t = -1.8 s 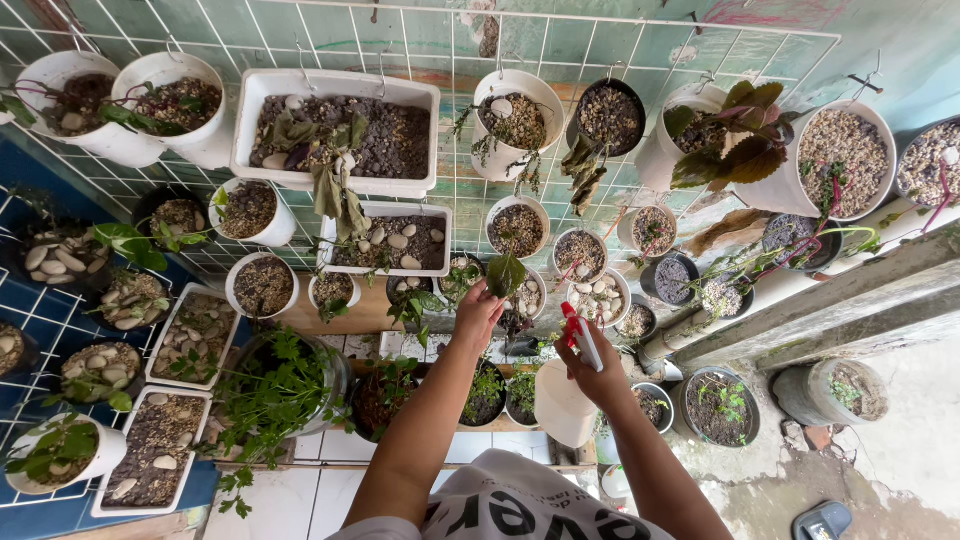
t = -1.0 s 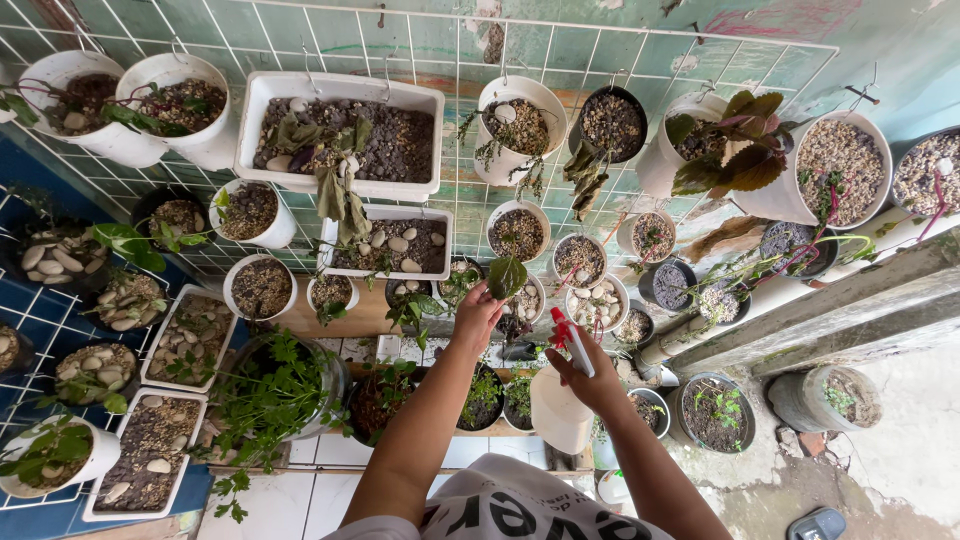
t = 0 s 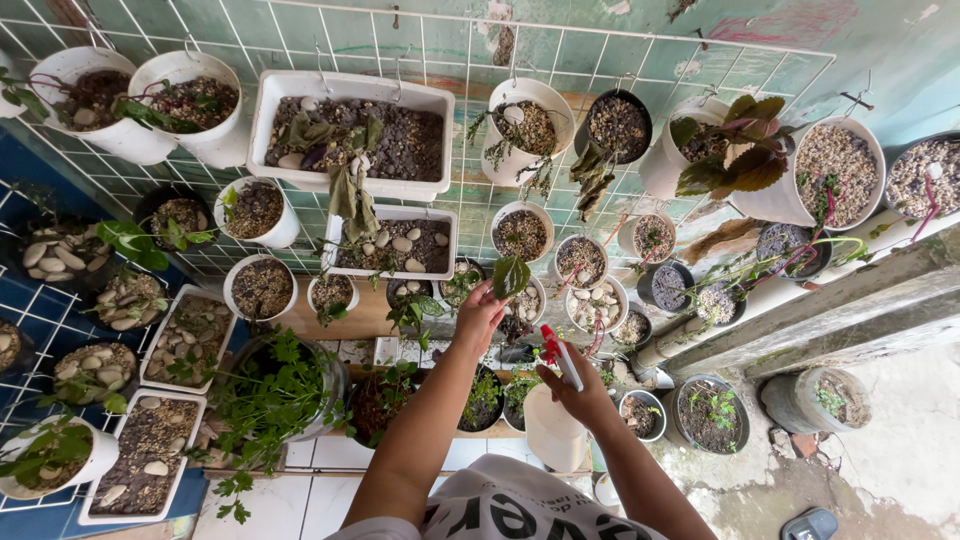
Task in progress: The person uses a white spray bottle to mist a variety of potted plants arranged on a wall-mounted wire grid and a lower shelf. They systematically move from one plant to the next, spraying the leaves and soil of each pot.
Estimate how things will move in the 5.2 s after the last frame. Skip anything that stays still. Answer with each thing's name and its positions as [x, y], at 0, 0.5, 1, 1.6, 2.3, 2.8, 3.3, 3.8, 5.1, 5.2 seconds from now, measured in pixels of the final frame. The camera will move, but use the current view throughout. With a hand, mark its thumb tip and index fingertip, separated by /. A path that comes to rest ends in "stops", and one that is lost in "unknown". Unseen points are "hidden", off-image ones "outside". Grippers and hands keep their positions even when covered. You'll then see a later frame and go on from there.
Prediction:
white spray bottle with red nozzle: [555, 415] [539, 413] [500, 415] [440, 388] [413, 372] [418, 382] [401, 384] [402, 391] [388, 394] [387, 394]
left hand: [499, 302]/[494, 280] [491, 299]/[486, 279] [443, 308]/[439, 287] [414, 376]/[451, 342] [401, 350]/[425, 316] [359, 226]/[334, 206] [344, 218]/[357, 208] [347, 220]/[359, 218] [321, 216]/[344, 205] [325, 213]/[346, 205]
right hand: [539, 368]/[545, 350] [525, 371]/[532, 352] [488, 372]/[493, 355] [438, 330]/[443, 320] [413, 345]/[424, 275] [402, 340]/[404, 296] [389, 344]/[394, 297] [394, 346]/[396, 311] [383, 359]/[386, 305] [388, 361]/[390, 304]

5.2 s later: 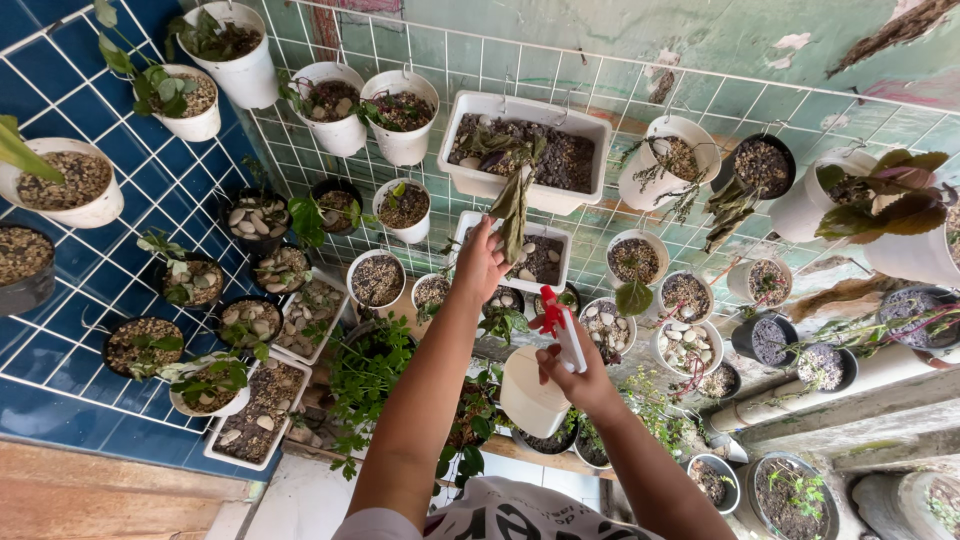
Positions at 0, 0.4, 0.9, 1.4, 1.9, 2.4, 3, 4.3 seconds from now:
white spray bottle with red nozzle: [535, 384] [537, 372] [571, 389] [530, 356] [535, 343] [533, 353] [534, 368] [538, 365]
right hand: [541, 354]/[548, 304] [554, 354]/[557, 313] [588, 358]/[549, 312] [541, 356]/[537, 308] [544, 336]/[560, 299] [545, 334]/[547, 293] [537, 332]/[539, 299] [549, 323]/[558, 293]

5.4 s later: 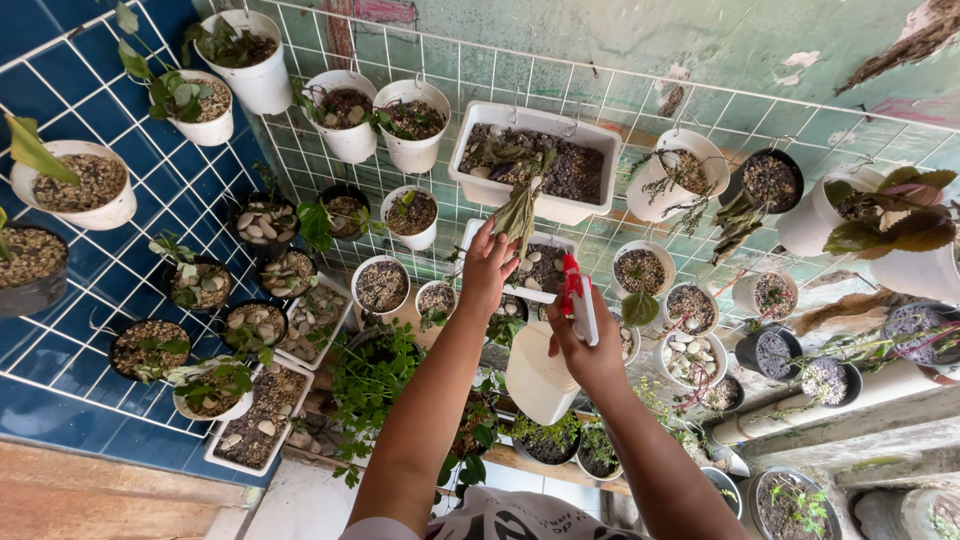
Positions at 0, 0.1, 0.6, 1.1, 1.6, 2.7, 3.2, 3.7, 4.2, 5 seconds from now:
white spray bottle with red nozzle: [543, 363] [542, 363] [534, 367] [536, 363] [558, 365] [699, 392] [725, 404] [724, 404] [709, 397] [754, 422]
left hand: [503, 236]/[497, 217] [504, 236]/[496, 217] [503, 236]/[497, 218] [505, 237]/[501, 218] [502, 240]/[500, 225] [670, 250]/[656, 212] [676, 218]/[648, 182] [659, 227]/[650, 196] [653, 236]/[638, 202] [714, 276]/[709, 246]
right hand: [550, 311]/[557, 290] [547, 309]/[554, 289] [536, 313]/[545, 285] [539, 313]/[546, 284] [564, 319]/[570, 293] [724, 342]/[729, 308] [748, 358]/[747, 335] [738, 356]/[739, 328] [721, 351]/[726, 319] [763, 381]/[768, 349]

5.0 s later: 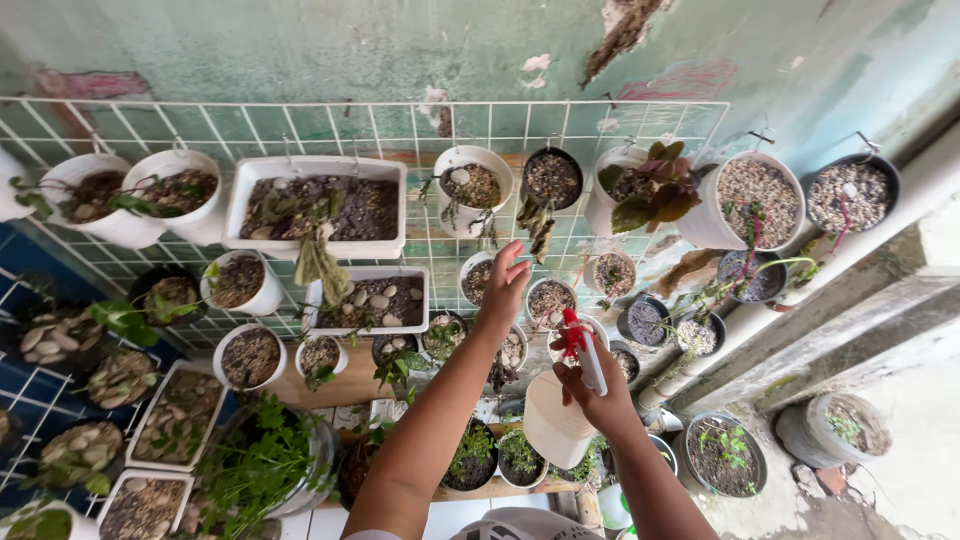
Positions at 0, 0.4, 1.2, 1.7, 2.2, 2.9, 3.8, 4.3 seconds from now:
white spray bottle with red nozzle: [559, 408] [574, 411] [557, 408] [554, 410] [552, 409] [552, 415] [561, 383] [558, 396]
left hand: [526, 271]/[519, 243] [535, 259]/[531, 246] [514, 268]/[515, 266] [512, 263]/[511, 260] [524, 272]/[512, 255] [527, 281]/[514, 253] [535, 294]/[523, 261] [538, 302]/[523, 268]
right hand: [559, 367]/[561, 334] [578, 369]/[584, 334] [560, 366]/[564, 341] [552, 366]/[557, 339] [549, 367]/[555, 339] [544, 372]/[550, 344] [558, 337]/[566, 310] [552, 354]/[559, 334]

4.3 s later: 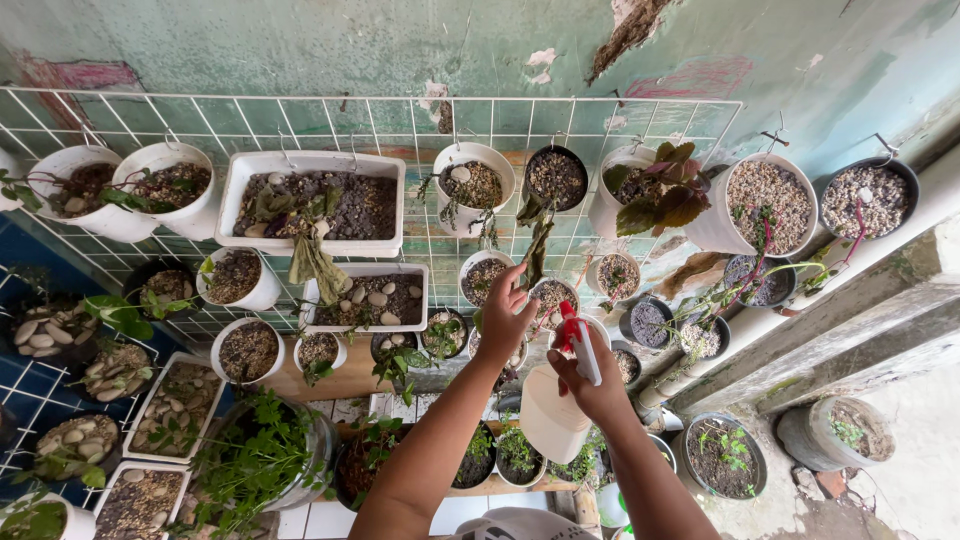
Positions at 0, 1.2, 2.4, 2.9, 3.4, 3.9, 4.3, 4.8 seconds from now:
white spray bottle with red nozzle: [557, 401] [583, 413] [655, 397] [635, 418] [560, 461] [533, 464] [528, 464] [490, 482]
left hand: [538, 301]/[524, 266] [566, 320]/[553, 285] [627, 263]/[624, 231] [620, 281]/[617, 248] [517, 361]/[514, 346] [449, 342]/[458, 336] [446, 350]/[461, 341] [401, 376]/[419, 370]
right hand: [551, 357]/[559, 337] [587, 371]/[597, 342] [681, 352]/[688, 339] [641, 378]/[651, 345] [544, 420]/[548, 397] [514, 423]/[521, 409] [510, 421]/[520, 413] [473, 436]/[480, 413]

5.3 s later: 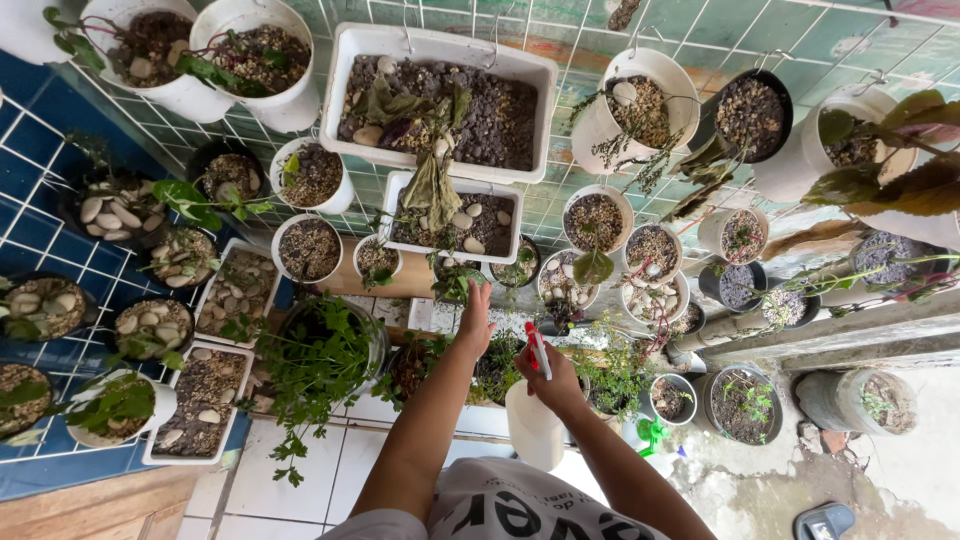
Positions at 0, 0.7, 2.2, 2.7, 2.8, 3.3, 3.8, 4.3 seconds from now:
white spray bottle with red nozzle: [535, 417] [537, 415] [411, 393] [400, 408] [399, 406] [390, 416] [324, 383] [259, 371]
right hand: [515, 360]/[525, 363] [514, 362]/[523, 352] [384, 344]/[401, 324] [385, 364]/[394, 344] [383, 366]/[391, 348] [373, 370]/[382, 343] [309, 331]/[326, 327] [244, 317]/[260, 310]

